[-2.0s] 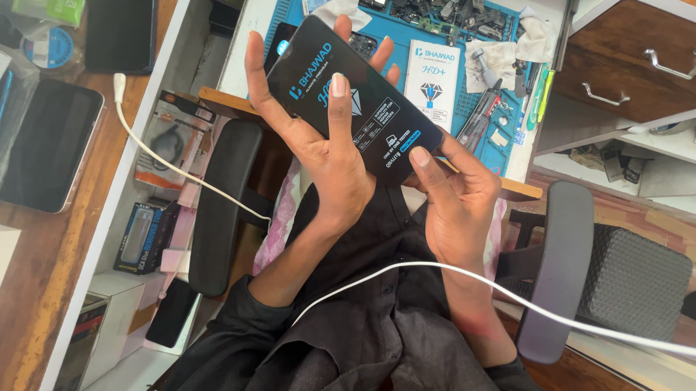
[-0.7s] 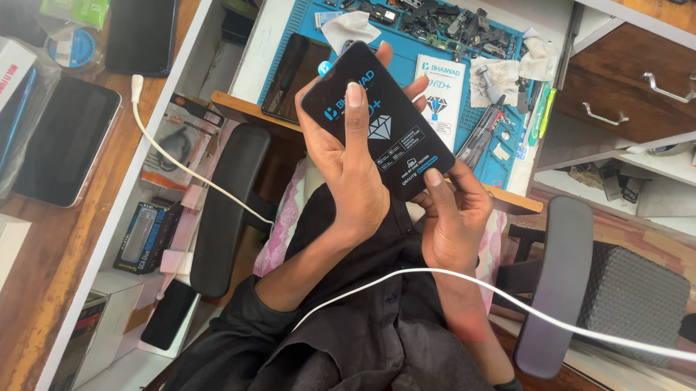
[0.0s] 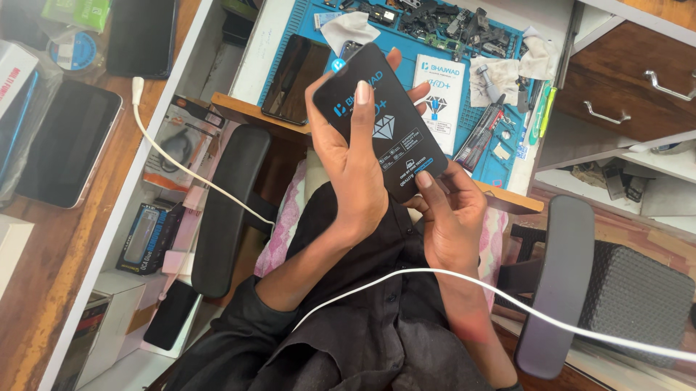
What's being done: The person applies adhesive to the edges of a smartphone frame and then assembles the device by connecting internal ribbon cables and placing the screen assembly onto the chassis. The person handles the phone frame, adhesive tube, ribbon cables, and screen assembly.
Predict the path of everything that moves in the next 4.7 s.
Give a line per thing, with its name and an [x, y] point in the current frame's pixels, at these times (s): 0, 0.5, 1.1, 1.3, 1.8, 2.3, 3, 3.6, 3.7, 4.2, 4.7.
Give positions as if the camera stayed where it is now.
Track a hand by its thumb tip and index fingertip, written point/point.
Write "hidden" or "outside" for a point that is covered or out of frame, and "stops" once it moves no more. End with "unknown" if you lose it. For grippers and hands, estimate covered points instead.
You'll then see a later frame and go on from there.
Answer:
smartphone frame with screen and battery: [381, 123] [387, 117] [373, 130] [389, 126] [380, 132] [381, 135] [205, 87] [250, 93] [256, 96] [305, 108] [299, 109]
phone motherboard with metal shields: hidden hidden hidden hidden hidden hidden [350, 98] [348, 95] [354, 86] [442, 44] [385, 69]
left hand: [359, 88]/[356, 68] [353, 85]/[364, 62] [398, 140]/[386, 79] [407, 139]/[412, 82] [393, 139]/[394, 81] [400, 163]/[388, 89] [224, 93]/[169, 43] [267, 101]/[226, 47] [274, 104]/[236, 49] [318, 113]/[296, 63] [310, 113]/[291, 65]
right hand: [422, 178]/[424, 161] [416, 187]/[434, 156] [409, 196]/[437, 180] [414, 206]/[470, 199] [399, 203]/[428, 180] [408, 195]/[421, 173] [364, 103]/[371, 74] [353, 118]/[341, 54] [357, 113]/[357, 42] [462, 67]/[459, 21] [411, 60]/[385, 54]

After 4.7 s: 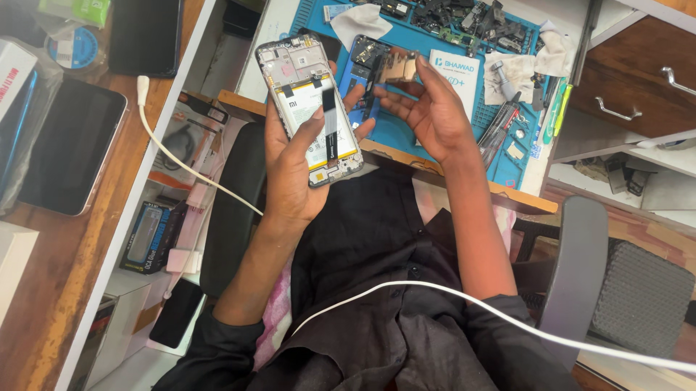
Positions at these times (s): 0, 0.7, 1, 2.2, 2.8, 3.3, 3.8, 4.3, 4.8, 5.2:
smartphone frame with screen and battery: [310, 110] [304, 110] [306, 111] [405, 158] [405, 160] [405, 162] stops
phone motherboard with metal shields: [396, 67] [414, 78] [428, 80] [498, 108] [473, 63] [427, 107] [421, 114] [422, 117] stops
left hand: [322, 114]/[302, 64] [317, 110]/[298, 64] [319, 113]/[298, 63] [412, 171]/[409, 115] [410, 175]/[406, 114] [415, 175]/[410, 116] [415, 176]/[412, 119] [418, 177]/[417, 124] stops
right hand: [423, 59]/[396, 52] [387, 85]/[400, 61] [411, 77]/[419, 60] [499, 119]/[514, 93] [487, 76]/[505, 40] [452, 109]/[456, 78] [461, 103]/[449, 81] [455, 100]/[461, 77] [459, 101]/[466, 77] [449, 102]/[464, 83]

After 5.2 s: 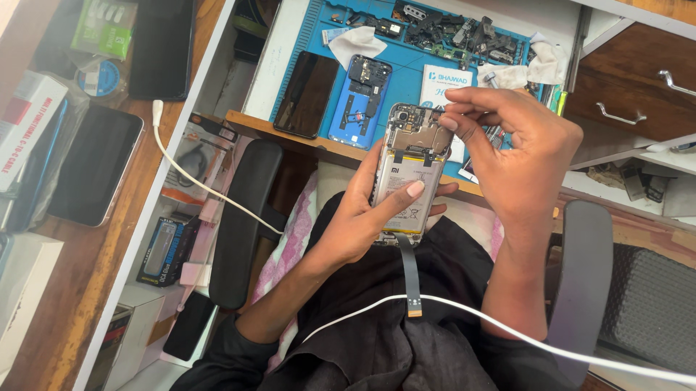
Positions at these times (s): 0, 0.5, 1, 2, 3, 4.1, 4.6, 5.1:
smartphone frame with screen and battery: [409, 175] [407, 191] [411, 196] [409, 193] [400, 194] [397, 188] [379, 179] [382, 175]
phone motherboard with metal shields: [419, 130] [415, 150] [419, 155] [419, 158] [407, 154] [403, 148] [378, 135] [380, 131]
left hand: [418, 187]/[418, 137] [408, 173]/[414, 144] [407, 166]/[418, 147] [402, 163]/[417, 147] [391, 157]/[413, 141] [391, 152]/[406, 136] [364, 138]/[382, 124] [368, 133]/[385, 118]
right hand: [445, 112]/[458, 93] [444, 141]/[449, 114] [452, 156]/[443, 136] [453, 155]/[456, 137] [432, 145]/[439, 129] [430, 149]/[432, 129] [516, 58]/[508, 62] outside

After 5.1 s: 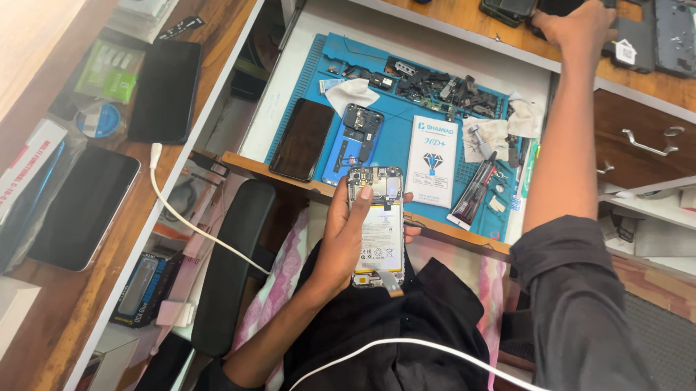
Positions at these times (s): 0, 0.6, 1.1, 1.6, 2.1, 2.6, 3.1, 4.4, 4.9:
smartphone frame with screen and battery: [377, 227] [367, 217] [372, 220] [373, 220] [404, 239] [423, 203] [369, 228] [346, 215] [365, 203]
phone motherboard with metal shields: [375, 185] [363, 178] [369, 180] [370, 177] [409, 198] [421, 154] [362, 188] [330, 177] [346, 161]
small charging board with thin antenna wire: hidden hidden hidden hidden hidden hidden hidden [430, 116] [450, 265]
left hand: [364, 188]/[379, 171] [354, 178]/[366, 165] [359, 182]/[373, 170] [358, 181]/[374, 164] [400, 206]/[410, 188] [410, 168]/[424, 148] [356, 187]/[367, 174] [322, 181]/[338, 169] [335, 173]/[353, 153]
right hand: [529, 18]/[578, 10] outside unknown

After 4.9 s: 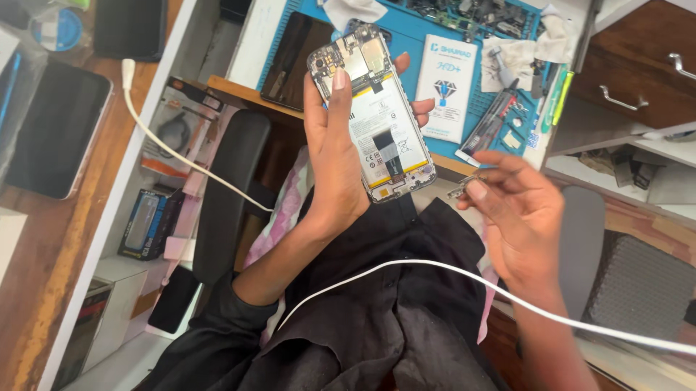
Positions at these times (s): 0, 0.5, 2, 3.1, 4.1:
smartphone frame with screen and battery: [371, 115] [376, 113] [373, 114] [364, 111] [379, 101]
phone motherboard with metal shields: [350, 61] [354, 61] [349, 61] [339, 56] [358, 46]
small charging board with thin antenna wire: [461, 191] [478, 184] [470, 169] [536, 148] [448, 168]
left hand: [338, 73]/[359, 54] [340, 77]/[359, 55] [335, 79]/[355, 55] [326, 67]/[346, 46] [348, 61]/[360, 40]
right hand: [475, 186]/[480, 159] [491, 174]/[488, 158] [490, 164]/[486, 154] [555, 147]/[557, 128] [466, 167]/[463, 150]

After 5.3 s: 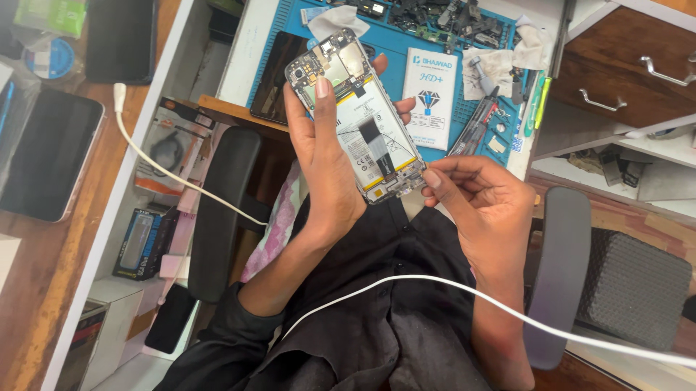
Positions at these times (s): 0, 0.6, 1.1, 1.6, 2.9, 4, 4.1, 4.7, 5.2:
smartphone frame with screen and battery: [357, 116] [349, 112] [350, 112] [352, 113] [359, 114] [419, 104] [419, 103] [409, 126] [409, 137]
phone motherboard with metal shields: [329, 65] [321, 64] [324, 66] [326, 66] [334, 65] [411, 45] [412, 43] [390, 75] hidden
small charging board with thin antenna wire: [412, 184] [406, 182] [404, 174] [404, 175] [409, 176] [449, 170] [449, 169] [444, 180] [445, 183]
left hand: [319, 82]/[335, 60] [311, 85]/[325, 57] [317, 87]/[329, 59] [319, 86]/[332, 61] [326, 83]/[336, 58] [436, 192]/[381, 71] [438, 190]/[384, 76] [402, 132]/[395, 129] [486, 90]/[487, 76]
right hand: [430, 176]/[434, 164] [427, 176]/[429, 159] [421, 171]/[428, 156] [409, 179]/[422, 150] [412, 176]/[413, 151] [458, 174]/[451, 151] [458, 175]/[453, 151] [456, 184]/[456, 156] [452, 188]/[453, 160]

